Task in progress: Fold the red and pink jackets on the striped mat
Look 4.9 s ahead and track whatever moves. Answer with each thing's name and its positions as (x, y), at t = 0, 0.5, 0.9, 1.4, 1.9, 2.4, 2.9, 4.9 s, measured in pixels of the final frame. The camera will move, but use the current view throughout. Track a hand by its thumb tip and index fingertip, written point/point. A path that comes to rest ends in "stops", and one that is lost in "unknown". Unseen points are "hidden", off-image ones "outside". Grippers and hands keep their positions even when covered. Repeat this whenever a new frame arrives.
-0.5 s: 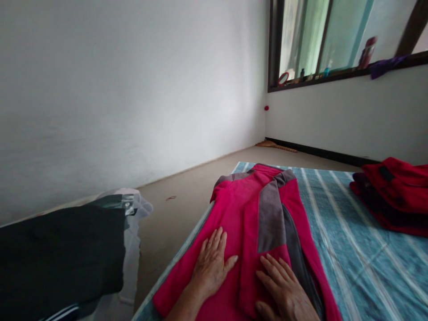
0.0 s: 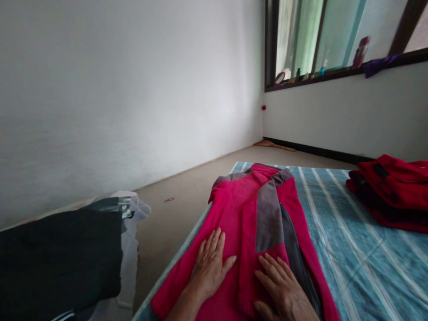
pink and gray fleece jacket: (250, 232) (250, 232) (250, 232) (250, 232) (250, 232) (250, 232) (250, 232) (245, 221)
right hand: (256, 305)/(254, 275) (257, 304)/(254, 275) (256, 304)/(254, 275) (257, 304)/(253, 275) (258, 303)/(254, 275) (258, 303)/(253, 276) (255, 305)/(252, 276) (212, 168)/(214, 170)

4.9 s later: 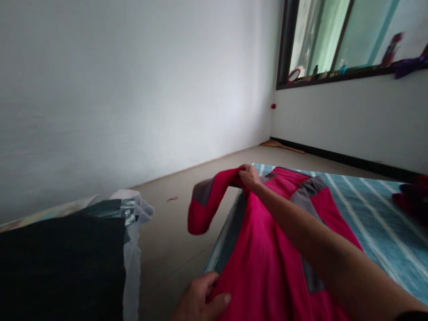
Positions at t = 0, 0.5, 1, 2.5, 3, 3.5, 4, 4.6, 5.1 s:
pink and gray fleece jacket: (278, 236) (311, 252) (324, 262) (330, 266) (345, 272) (345, 272) (345, 272) (306, 231) (316, 225)
right hand: (234, 169)/(236, 171) (318, 194)/(315, 195) (303, 188)/(300, 191) (306, 191)/(303, 193) (320, 228)/(312, 222) (290, 281)/(280, 254) (291, 281)/(277, 252) (345, 205)/(333, 190) (363, 181)/(351, 182)

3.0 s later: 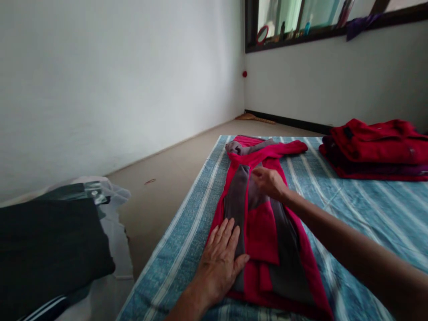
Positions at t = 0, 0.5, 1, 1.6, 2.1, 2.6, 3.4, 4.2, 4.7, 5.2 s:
pink and gray fleece jacket: (255, 203) (255, 203) (255, 203) (252, 183) (253, 176) (253, 179) (251, 178) (249, 175) stops
left hand: (244, 255)/(241, 228) (238, 252)/(239, 226) (234, 188)/(235, 181) (234, 173)/(235, 166) (234, 173)/(233, 163) (237, 174)/(236, 166) (238, 176)/(236, 167) (223, 175)/(223, 176) stops
right hand: (254, 177)/(250, 175) (232, 214)/(228, 200) (232, 214)/(226, 199) (281, 160)/(275, 151) (288, 140)/(283, 142) (256, 156)/(257, 156) (227, 139)/(229, 141) (229, 140)/(230, 143) (232, 146)/(235, 146) (226, 153)/(228, 151)

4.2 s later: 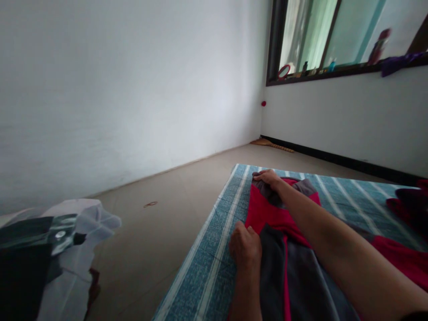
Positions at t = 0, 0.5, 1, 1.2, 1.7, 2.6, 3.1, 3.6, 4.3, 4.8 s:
pink and gray fleece jacket: (293, 243) (290, 244) (290, 245) (289, 243) (289, 244) (284, 237) (286, 240) (288, 243) (287, 245) (294, 245)
left hand: (246, 229)/(245, 228) (245, 229)/(243, 230) (244, 229)/(243, 229) (243, 228)/(243, 229) (243, 224)/(244, 222) (264, 186)/(257, 179) (266, 178)/(264, 179) (276, 191)/(267, 184) (290, 223)/(270, 198) (292, 236)/(275, 196)
right hand: (254, 173)/(255, 175) (257, 180)/(260, 180) (249, 189)/(251, 186) (251, 189)/(252, 184) (320, 209)/(318, 205) (363, 233)/(373, 236) (345, 232)/(335, 219) (348, 233)/(346, 222) outside outside

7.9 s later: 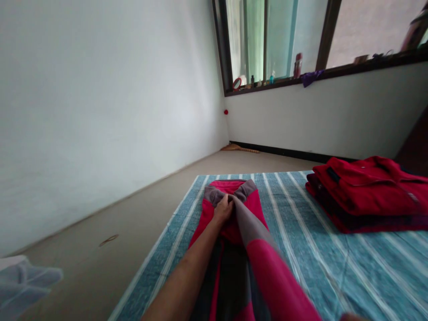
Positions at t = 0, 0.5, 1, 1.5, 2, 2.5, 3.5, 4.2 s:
pink and gray fleece jacket: (231, 246) (233, 249) (236, 249) (235, 259) (238, 279) stops
left hand: (233, 200)/(232, 197) (225, 201)/(226, 192) (224, 201)/(226, 192) (229, 198)/(229, 188) outside outside outside outside

